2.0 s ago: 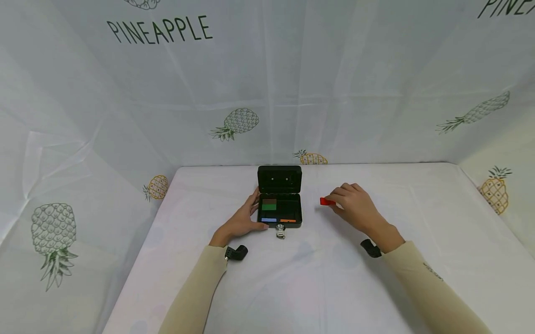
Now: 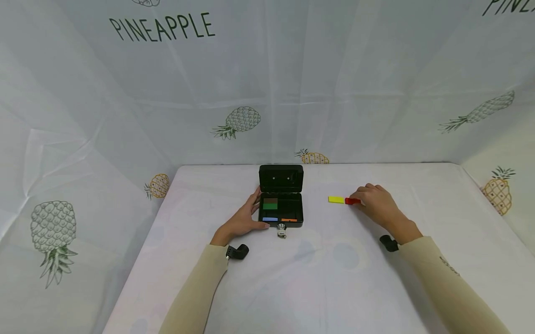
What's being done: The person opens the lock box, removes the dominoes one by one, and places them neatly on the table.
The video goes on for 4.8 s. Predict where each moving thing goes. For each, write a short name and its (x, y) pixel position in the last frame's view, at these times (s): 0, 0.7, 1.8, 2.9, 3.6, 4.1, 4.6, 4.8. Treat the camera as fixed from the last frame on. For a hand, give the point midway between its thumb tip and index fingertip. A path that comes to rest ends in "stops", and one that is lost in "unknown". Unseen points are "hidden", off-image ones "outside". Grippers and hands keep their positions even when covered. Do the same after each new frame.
orange domino: (289, 220) (289, 220) (287, 220) (288, 218) (288, 209) (301, 203) (319, 204) (326, 206)
right hand: (358, 205) (317, 209) (289, 219) (289, 219) (290, 212) (305, 207) (325, 207) (332, 209)

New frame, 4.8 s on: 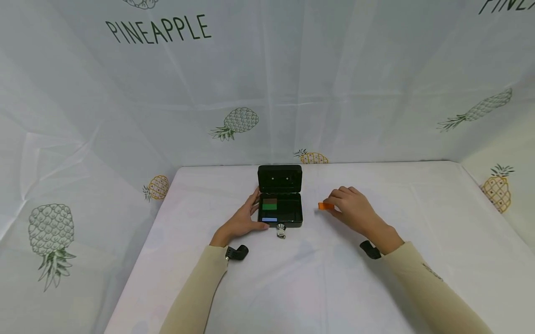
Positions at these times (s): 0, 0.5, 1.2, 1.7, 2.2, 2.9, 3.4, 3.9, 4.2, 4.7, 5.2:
orange domino: (326, 206) (336, 210) stops
right hand: (331, 209) (341, 214) (343, 213) (344, 213) (325, 213) (285, 214) (273, 218) stops

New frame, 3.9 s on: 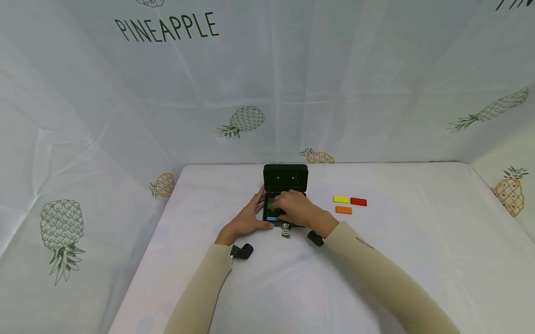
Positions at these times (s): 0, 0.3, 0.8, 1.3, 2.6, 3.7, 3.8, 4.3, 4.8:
light blue domino: (273, 219) (273, 218) (273, 217) (274, 216) (316, 205) (354, 209) (357, 209) (362, 211) (361, 211)
right hand: (276, 219) (275, 218) (275, 218) (276, 219) (322, 209) (362, 213) (364, 214) stops

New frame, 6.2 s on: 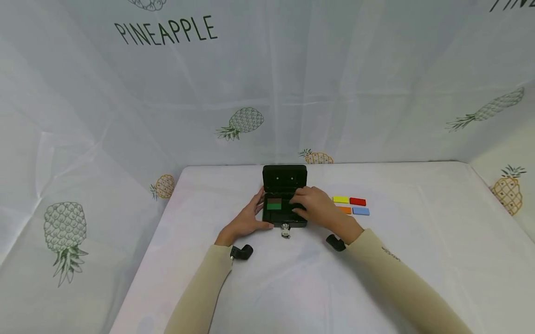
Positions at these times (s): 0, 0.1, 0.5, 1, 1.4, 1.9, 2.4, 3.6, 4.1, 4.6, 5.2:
green domino: (274, 207) (274, 207) (274, 207) (274, 208) (274, 207) (274, 207) (274, 209) (288, 206) (316, 205) (338, 214) (343, 220)
right hand: (293, 211) (290, 211) (279, 210) (278, 212) (279, 212) (280, 214) (278, 214) (292, 210) (322, 209) (347, 219) (353, 225)

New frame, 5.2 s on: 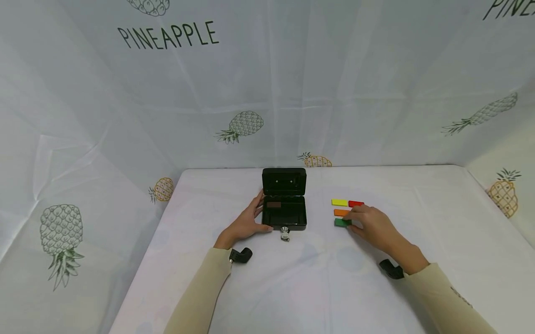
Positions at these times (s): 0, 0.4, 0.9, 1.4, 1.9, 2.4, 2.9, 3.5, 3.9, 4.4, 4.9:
brown domino: (274, 204) (274, 204) (274, 204) (274, 204) (274, 204) (273, 205) (276, 207) (278, 209) (283, 210) (300, 207) (329, 211)
right hand: (352, 228) (351, 228) (336, 223) (303, 218) (282, 212) (276, 213) (280, 214) (281, 213) (284, 213) (303, 211) (337, 217)

